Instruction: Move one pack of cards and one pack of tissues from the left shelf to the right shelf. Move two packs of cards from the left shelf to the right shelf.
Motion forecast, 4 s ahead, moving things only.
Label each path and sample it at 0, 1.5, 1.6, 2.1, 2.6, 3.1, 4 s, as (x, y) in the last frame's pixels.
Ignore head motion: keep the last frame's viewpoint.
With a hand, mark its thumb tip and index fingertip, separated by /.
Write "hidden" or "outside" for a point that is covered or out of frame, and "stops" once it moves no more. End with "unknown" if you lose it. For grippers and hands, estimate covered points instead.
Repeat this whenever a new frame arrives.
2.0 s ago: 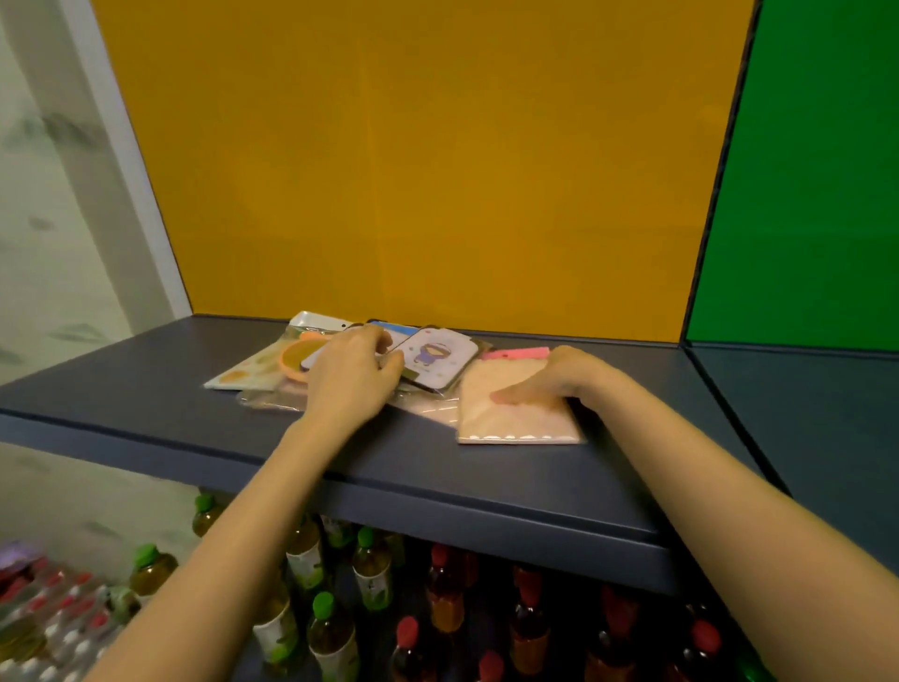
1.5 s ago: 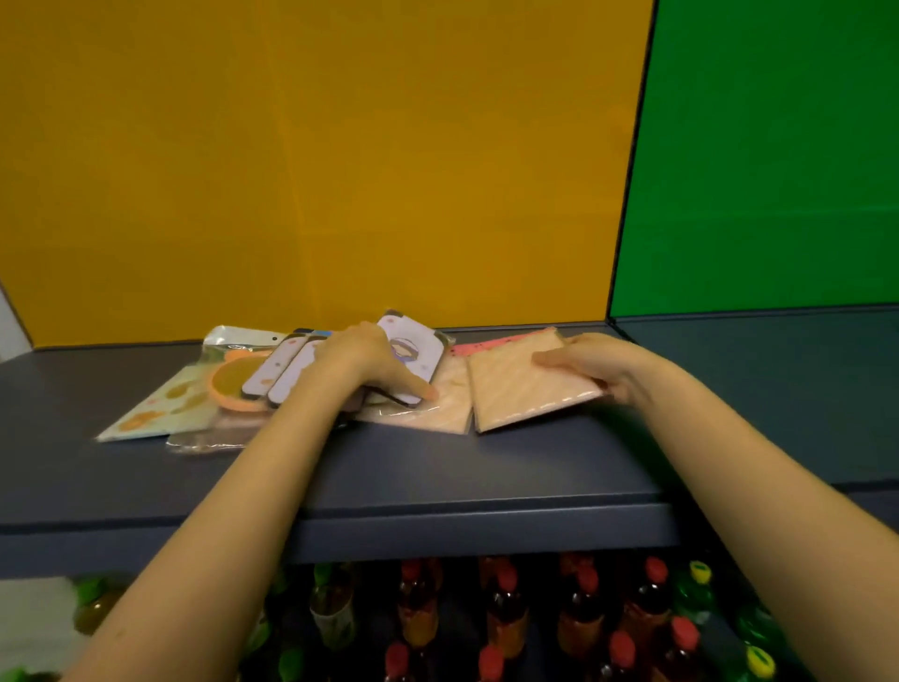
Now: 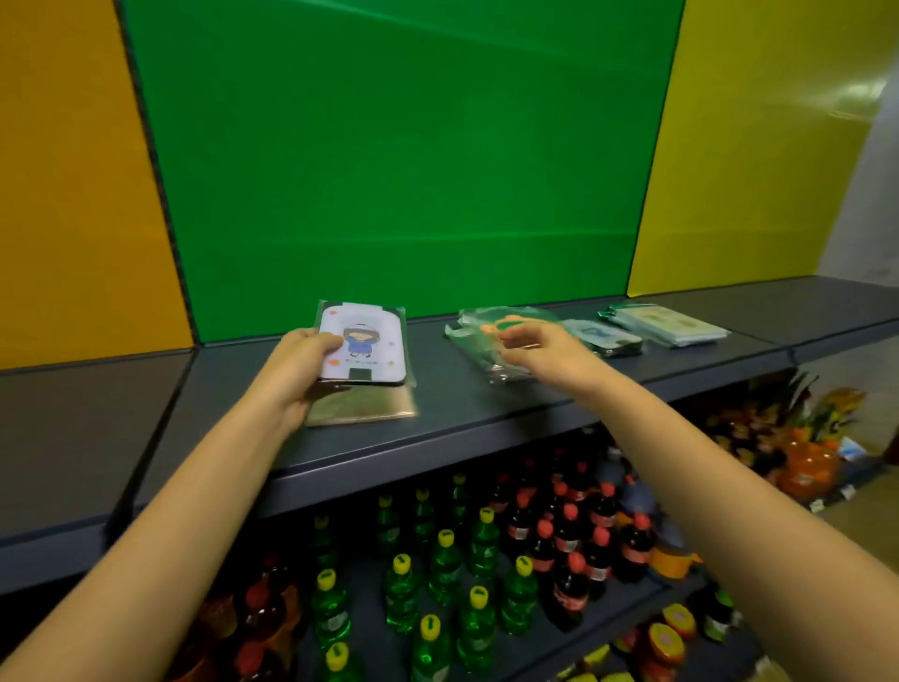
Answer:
cartoon girl card pack: (362, 345) (612, 326) (612, 326) (612, 326) hidden hidden hidden
left hand: (341, 340)/(354, 341) (577, 291)/(556, 281) (560, 299)/(536, 289) (421, 399)/(374, 377) (9, 622)/outside outside outside
right hand: (499, 354)/(496, 340) (633, 298)/(614, 286) (617, 299)/(597, 285) (490, 346)/(455, 327) (171, 486)/(132, 450) outside outside

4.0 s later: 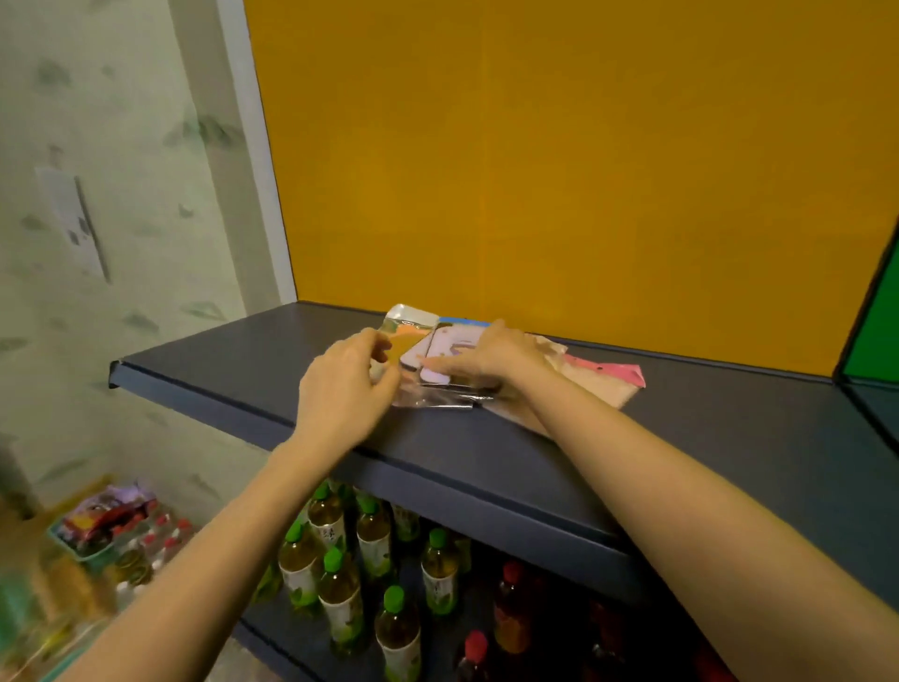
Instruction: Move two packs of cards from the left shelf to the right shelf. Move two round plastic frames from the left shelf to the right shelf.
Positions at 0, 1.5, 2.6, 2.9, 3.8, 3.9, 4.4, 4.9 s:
cartoon girl card pack: (416, 353) (659, 341) hidden hidden hidden hidden hidden hidden
cartoon girl card pack: (454, 352) (866, 441) hidden hidden hidden hidden hidden hidden
left hand: (397, 356)/(391, 344) (662, 324)/(667, 315) unknown
right hand: (418, 362)/(498, 330) outside unknown

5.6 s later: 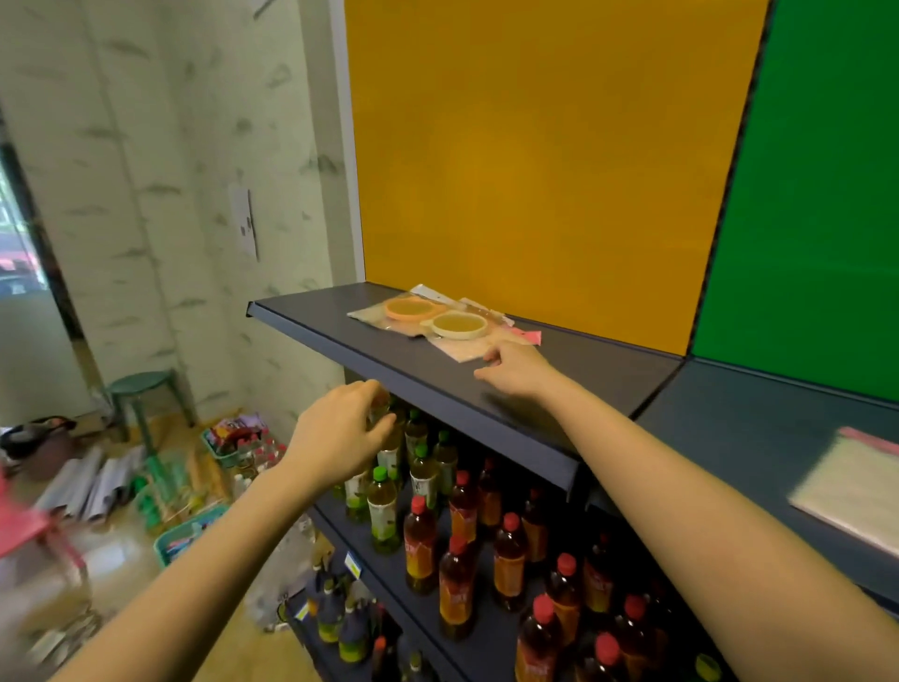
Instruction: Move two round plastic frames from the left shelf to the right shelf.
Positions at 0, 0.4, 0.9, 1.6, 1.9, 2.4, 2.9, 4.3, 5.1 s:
orange round frame in plastic bag: (409, 308) (409, 308) (408, 307) (415, 300) (437, 287) (562, 354) (880, 521) outside outside
cream round frame in plastic bag: (459, 325) (459, 325) (467, 324) (487, 324) (514, 324) (717, 438) hidden outside outside
left hand: (399, 402)/(392, 385) (397, 336)/(394, 327) (393, 301)/(380, 298) (404, 295)/(412, 292) (422, 281)/(429, 266) (546, 340)/(548, 336) (840, 474)/(844, 482) outside outside
right hand: (475, 372)/(485, 368) (452, 319)/(481, 321) (443, 322)/(483, 317) (491, 322)/(490, 316) (524, 323)/(517, 323) (752, 451)/(733, 455) unknown

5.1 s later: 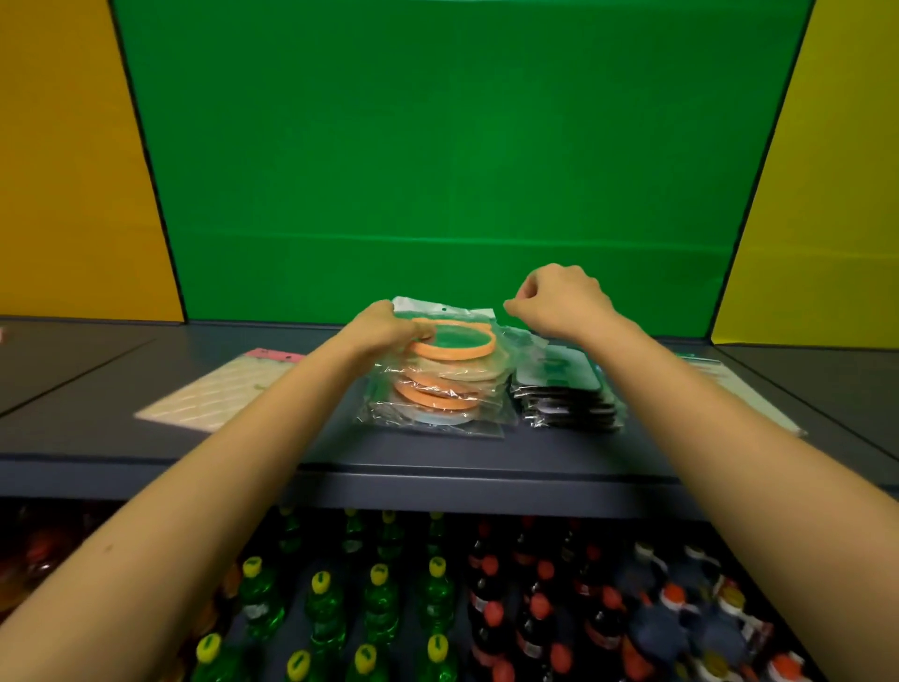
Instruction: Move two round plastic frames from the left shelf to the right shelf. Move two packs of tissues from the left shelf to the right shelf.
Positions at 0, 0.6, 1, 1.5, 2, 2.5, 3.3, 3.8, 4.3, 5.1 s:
pink quilted tissue pack: outside outside outside outside outside outside outside outside outside (61, 372)
pink quilted tissue pack: outside outside outside outside outside outside outside outside outside (91, 398)
left hand: (435, 328)/(402, 319) (302, 302)/(281, 290) outside outside outside outside outside outside outside (35, 361)/(78, 357)
right hand: (513, 302)/(519, 309) (372, 299)/(371, 290) (97, 334)/(110, 324) outside outside outside outside outside outside (130, 402)/(163, 392)

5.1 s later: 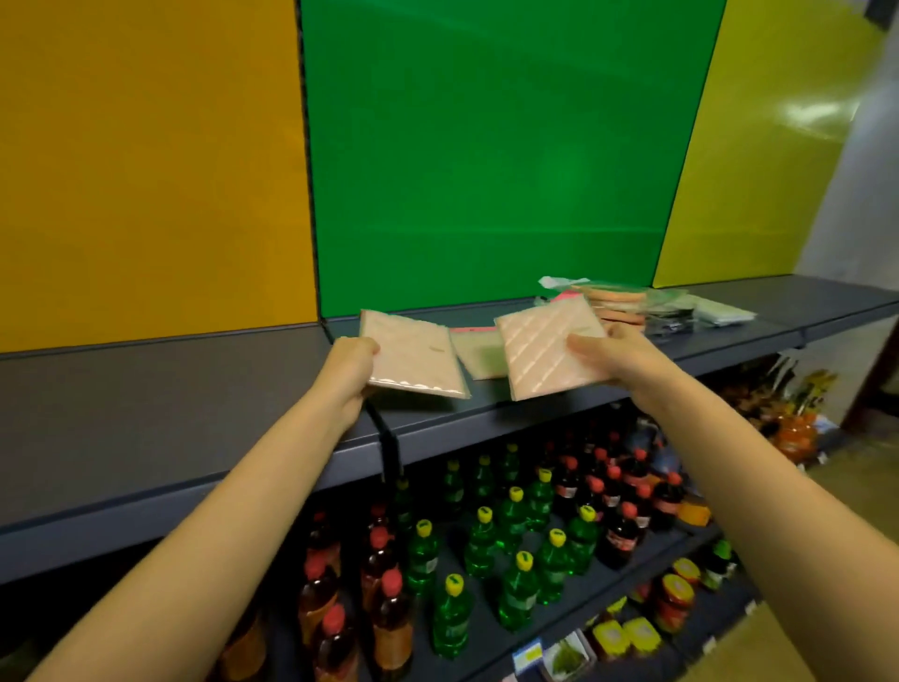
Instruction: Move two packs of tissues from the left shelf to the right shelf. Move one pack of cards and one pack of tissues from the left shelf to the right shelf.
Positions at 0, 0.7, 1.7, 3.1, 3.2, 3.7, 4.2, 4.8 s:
pink quilted tissue pack: (413, 354) (490, 342) (522, 367) hidden hidden hidden hidden hidden
pink quilted tissue pack: (551, 346) (539, 330) (494, 341) stops
left hand: (376, 351)/(382, 347) (474, 344)/(485, 350) (281, 435)/(236, 430) outside outside outside outside outside
right hand: (570, 344)/(567, 338) (554, 319)/(554, 321) (355, 395)/(337, 370) outside outside outside outside outside

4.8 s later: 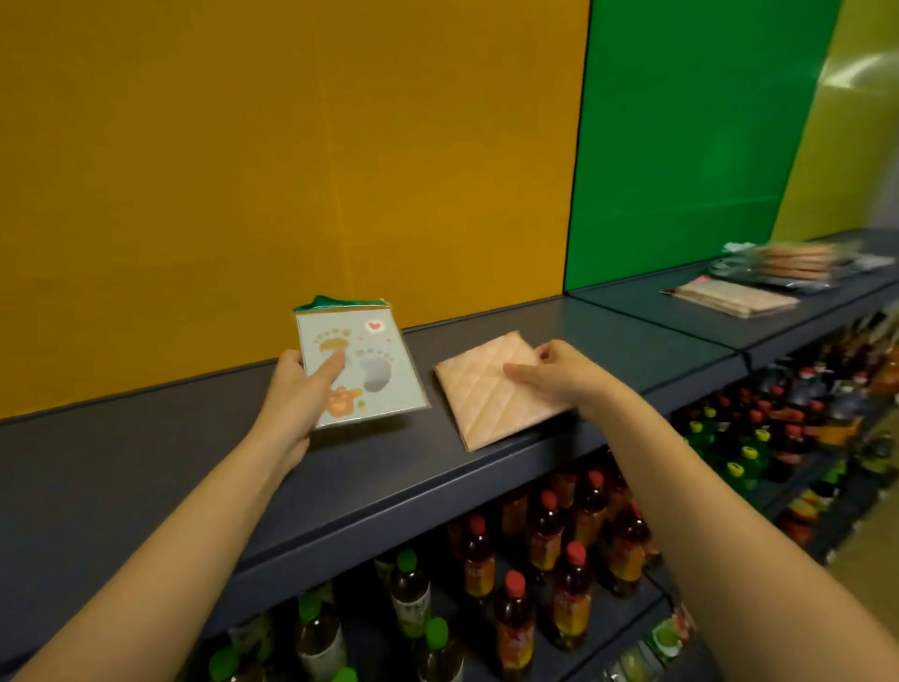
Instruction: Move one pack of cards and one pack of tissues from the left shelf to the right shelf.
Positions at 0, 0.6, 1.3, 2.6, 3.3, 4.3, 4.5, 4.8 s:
pink quilted tissue pack: (499, 389) (832, 347) (848, 295) (859, 268) hidden hidden hidden hidden
pale green footprint card pack: (357, 364) (662, 328) (724, 276) outside (848, 251) (847, 253) (836, 256) (836, 256)
left hand: (339, 351)/(326, 352) (659, 320)/(636, 318) (726, 271)/(712, 271) (891, 233)/outside (842, 244)/(850, 247) (869, 259)/(862, 246) (862, 275)/(840, 253) (861, 271)/(835, 251)
right hand: (502, 366)/(525, 373) (838, 333)/(830, 345) (844, 289)/(837, 292) outside (893, 241)/(894, 242) (867, 269)/(835, 246) stops

